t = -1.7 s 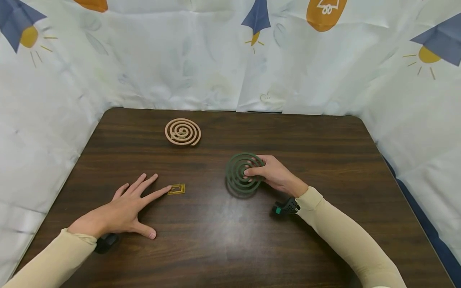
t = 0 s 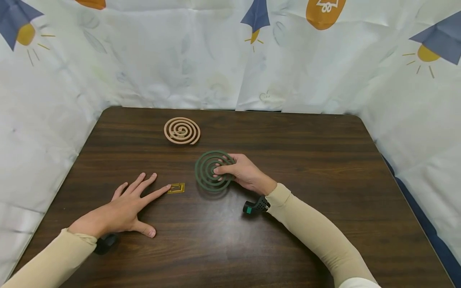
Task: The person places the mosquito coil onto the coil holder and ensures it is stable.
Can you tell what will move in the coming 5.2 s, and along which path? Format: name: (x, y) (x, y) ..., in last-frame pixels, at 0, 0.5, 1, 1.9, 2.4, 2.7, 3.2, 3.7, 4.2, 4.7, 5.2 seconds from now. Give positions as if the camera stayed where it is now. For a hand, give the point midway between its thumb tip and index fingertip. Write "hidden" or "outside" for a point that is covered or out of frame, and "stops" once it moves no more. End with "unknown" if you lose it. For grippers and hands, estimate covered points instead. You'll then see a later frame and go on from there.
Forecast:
green mosquito coil: (215, 170) (209, 171) (205, 171) (193, 178) (190, 179) (187, 181) (182, 183) stops
right hand: (208, 168) (202, 169) (198, 170) (186, 177) (182, 178) (179, 179) (175, 182) stops

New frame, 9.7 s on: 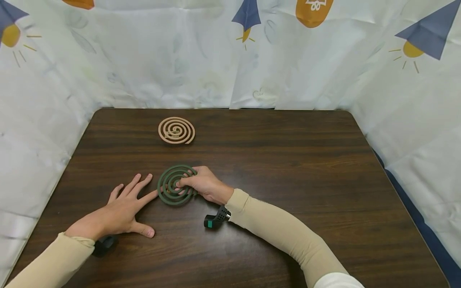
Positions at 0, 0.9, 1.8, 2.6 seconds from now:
right hand: (172, 183) (175, 175) (185, 175) (216, 167)

